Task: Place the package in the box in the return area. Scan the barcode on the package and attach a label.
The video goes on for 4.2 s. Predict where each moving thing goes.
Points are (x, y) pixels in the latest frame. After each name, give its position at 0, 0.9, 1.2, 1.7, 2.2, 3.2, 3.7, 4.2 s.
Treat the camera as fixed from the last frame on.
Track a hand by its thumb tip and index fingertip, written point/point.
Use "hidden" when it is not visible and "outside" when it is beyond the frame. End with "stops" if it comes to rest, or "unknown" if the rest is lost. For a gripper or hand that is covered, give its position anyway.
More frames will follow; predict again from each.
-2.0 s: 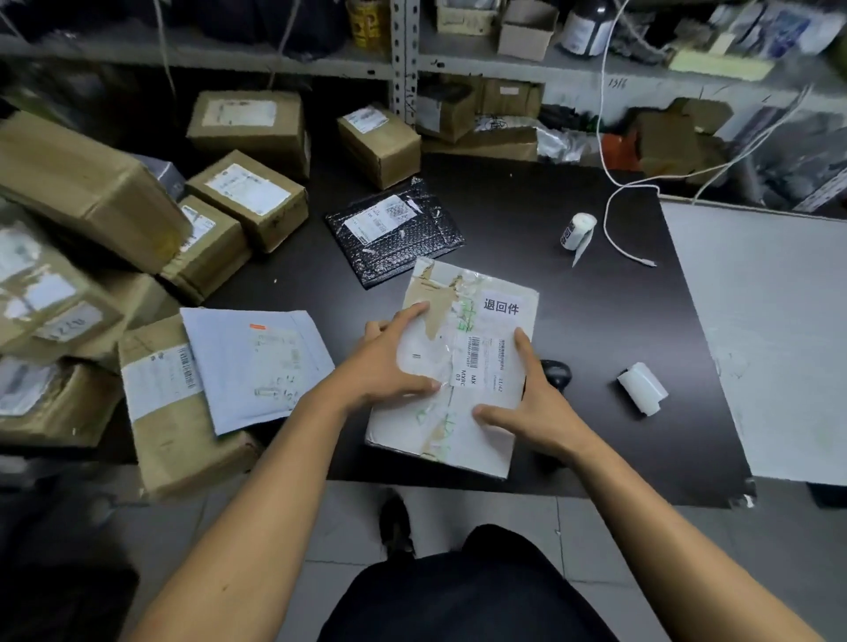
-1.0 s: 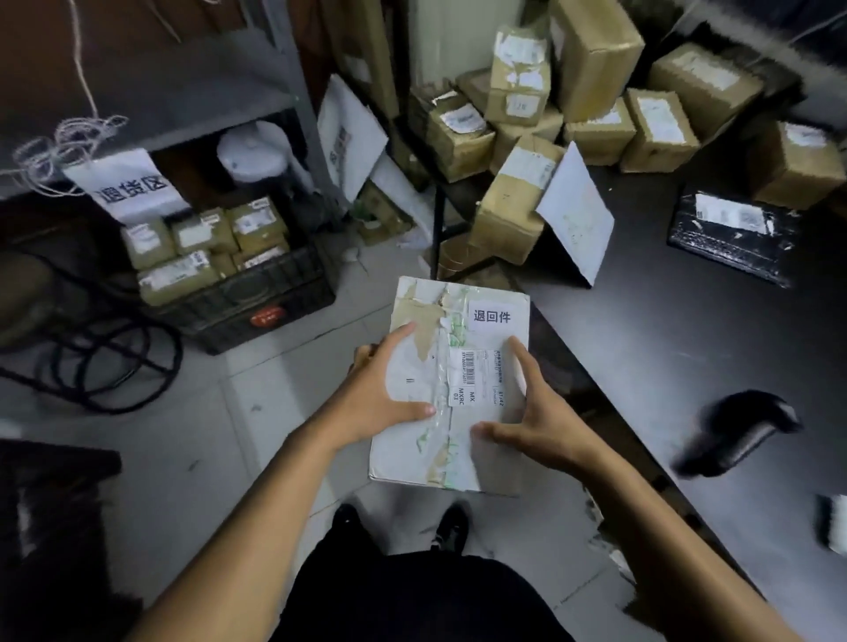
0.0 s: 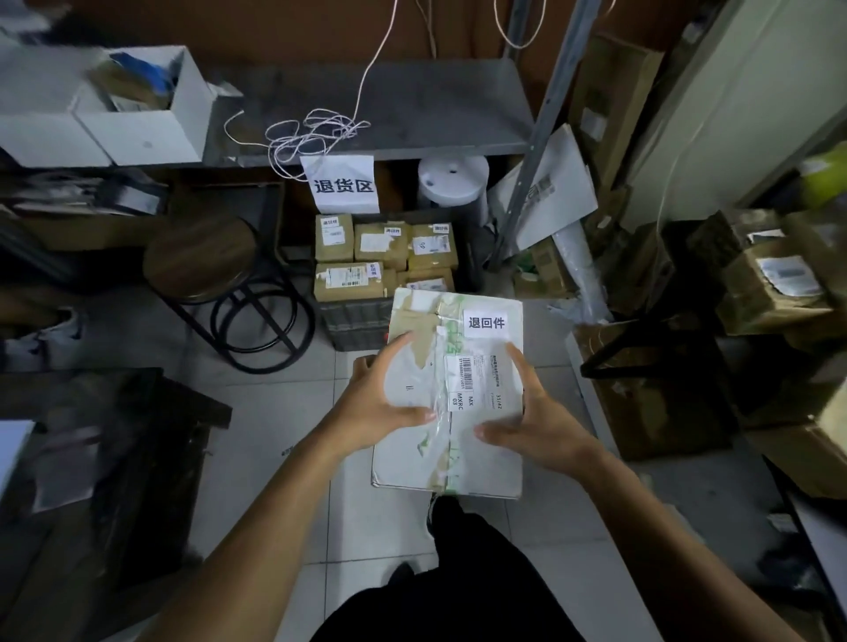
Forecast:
white taped cardboard box: (450, 392) (445, 268) (438, 271) (442, 268) (440, 261) (437, 254) stops
left hand: (436, 411)/(414, 328) (430, 243)/(411, 205) (429, 244)/(410, 220) (435, 256)/(419, 230) (436, 254)/(419, 227) (435, 242)/(421, 219) (476, 207)/(472, 183) (590, 271)/(611, 238)
right hand: (477, 432)/(508, 342) (456, 249)/(470, 203) (444, 250)/(458, 217) (450, 257)/(457, 227) (449, 254)/(455, 225) (449, 244)/(448, 217) (489, 205)/(505, 182) (625, 305)/(686, 281)

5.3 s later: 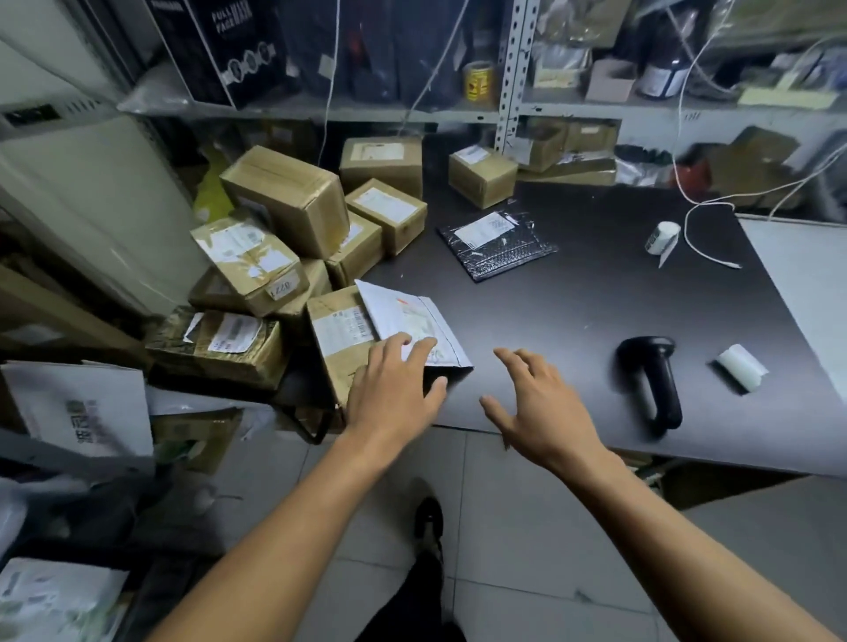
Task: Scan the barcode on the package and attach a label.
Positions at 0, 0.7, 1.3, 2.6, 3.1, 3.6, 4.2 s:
black bubble mailer: (496, 241) (496, 241) (503, 256) (530, 306) (544, 308) (518, 284) (515, 286)
black barcode scanner: (655, 376) (655, 376) (655, 376) (648, 378) (648, 365) (604, 336) (614, 327)
left hand: (442, 371)/(429, 331) (493, 272)/(490, 248) (533, 293)/(531, 268) (536, 314)/(534, 279) (537, 322)/(548, 282) (517, 303)/(522, 262) (517, 304)/(522, 262)
right hand: (483, 393)/(498, 344) (519, 279)/(530, 254) (551, 275)/(557, 255) (656, 329)/(680, 314) (644, 344)/(644, 336) (602, 324)/(608, 308) (614, 323)/(622, 312)

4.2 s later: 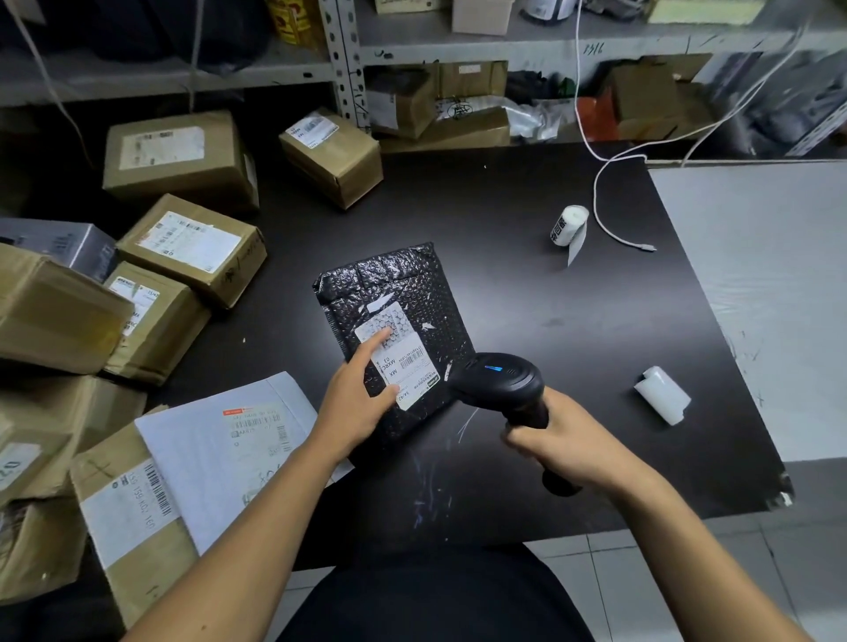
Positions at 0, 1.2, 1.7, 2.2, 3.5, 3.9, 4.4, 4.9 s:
black bubble mailer: (396, 338) (418, 371) (404, 370) stops
black barcode scanner: (516, 405) (528, 386) (549, 388) stops
curled white label strip: (662, 394) (662, 394) (662, 394) (662, 394) (667, 396) (650, 390) (651, 418) (652, 398)
left hand: (392, 388)/(390, 328) (426, 400)/(402, 339) (524, 351)/(521, 312) (591, 298)/(579, 269) (641, 408)/(661, 356) (638, 374)/(625, 351) (637, 412)/(650, 344) (641, 394)/(632, 362)
right hand: (510, 435)/(519, 425) (518, 404)/(555, 371) (570, 375)/(596, 352) (610, 290)/(618, 279) (693, 384)/(704, 367) (676, 397)/(692, 361) (669, 382)/(685, 363) (676, 375)/(692, 355)

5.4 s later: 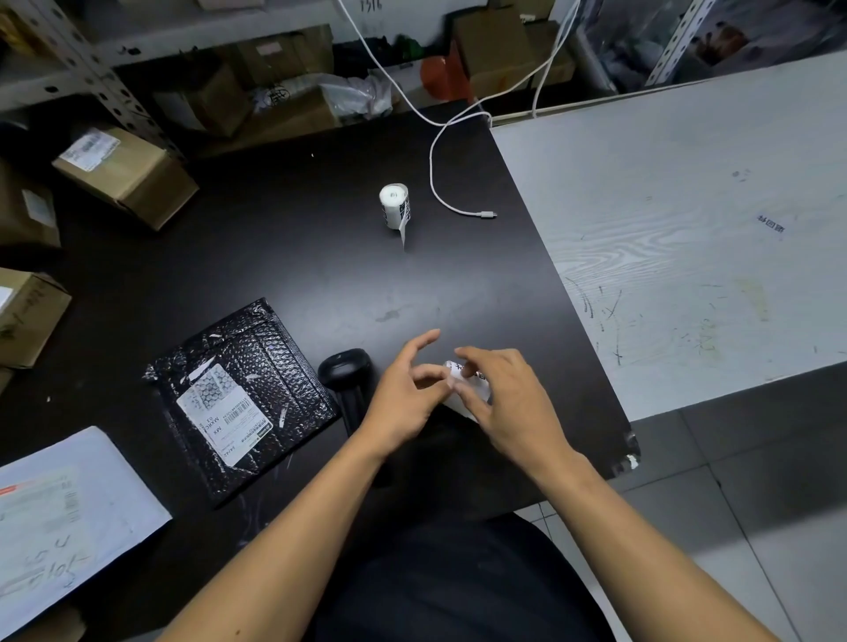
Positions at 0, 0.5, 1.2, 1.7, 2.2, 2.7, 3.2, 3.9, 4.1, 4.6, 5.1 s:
curled white label strip: (466, 390) (458, 405) (459, 412) (453, 435) (453, 405) (454, 408) (446, 404) stops
white sticker with Chinese characters: (459, 371) hidden hidden hidden (495, 377) (507, 385) (325, 397) (220, 395) (238, 366) (240, 349) (232, 356)
left hand: (455, 378)/(441, 331) (456, 386)/(448, 321) (459, 395)/(448, 328) (462, 403)/(457, 330) (439, 390)/(430, 336) (446, 366)/(439, 327) (310, 399)/(285, 345) (214, 390)/(184, 346) (232, 372)/(201, 325) (231, 356)/(208, 313) (217, 361)/(183, 330)
right hand: (454, 383)/(458, 350) (459, 379)/(455, 344) (466, 388)/(456, 350) (455, 404)/(447, 367) (512, 369)/(512, 340) (515, 362)/(507, 319) (344, 364)/(351, 336) (233, 378)/(223, 351) (243, 354)/(235, 329) (240, 350)/(243, 323) (233, 354)/(241, 321)

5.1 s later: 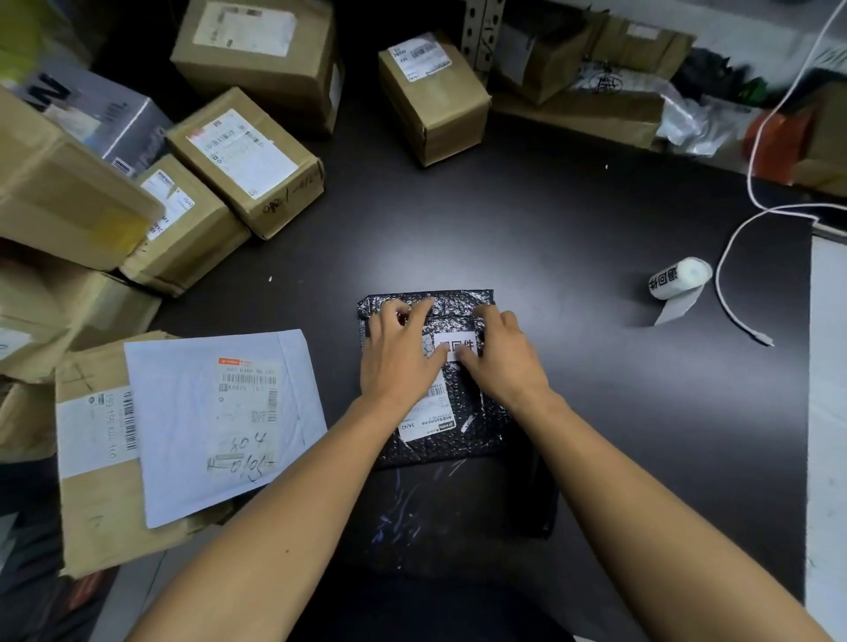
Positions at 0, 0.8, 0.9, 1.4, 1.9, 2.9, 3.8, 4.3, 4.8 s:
black bubble mailer: (434, 379) (423, 381) (419, 381) (350, 499) outside outside outside outside outside
white sticker with Chinese characters: (455, 345) (450, 358) (449, 366) (378, 481) outside outside outside outside outside
left hand: (442, 343)/(425, 294) (390, 384)/(369, 316) (384, 403)/(368, 321) (310, 579)/(264, 484) outside outside outside outside outside
right hand: (460, 346)/(476, 313) (448, 387)/(481, 333) (433, 412)/(476, 341) (379, 566)/(398, 471) outside outside outside outside outside

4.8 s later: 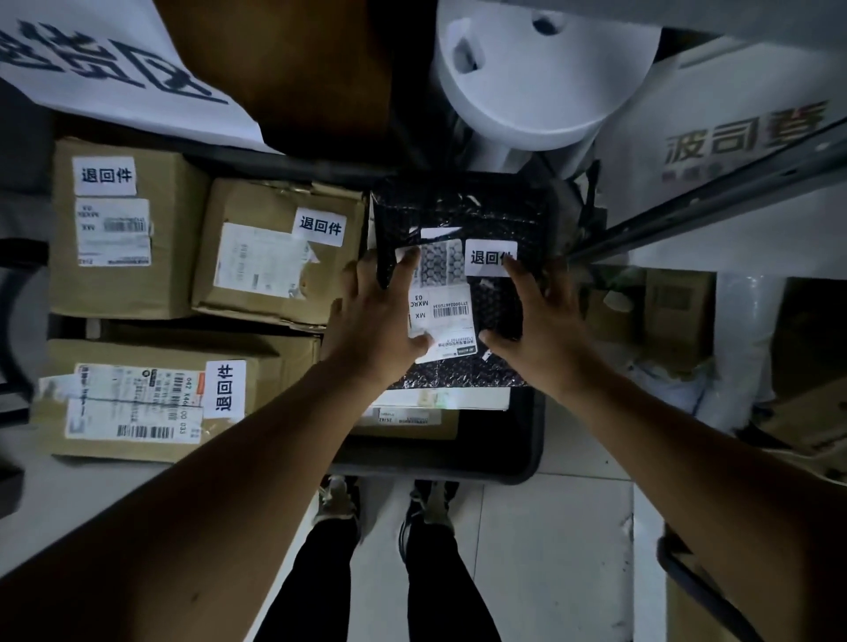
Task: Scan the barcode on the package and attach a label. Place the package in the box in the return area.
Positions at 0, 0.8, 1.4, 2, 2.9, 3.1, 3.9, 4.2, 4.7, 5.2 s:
black bubble mailer: (461, 285) (446, 305) (446, 305) (446, 305) (446, 305) (446, 305) hidden hidden hidden hidden
left hand: (432, 335)/(411, 239) (477, 518)/(444, 340) unknown
right hand: (480, 332)/(509, 252) (611, 563)/(690, 383) unknown

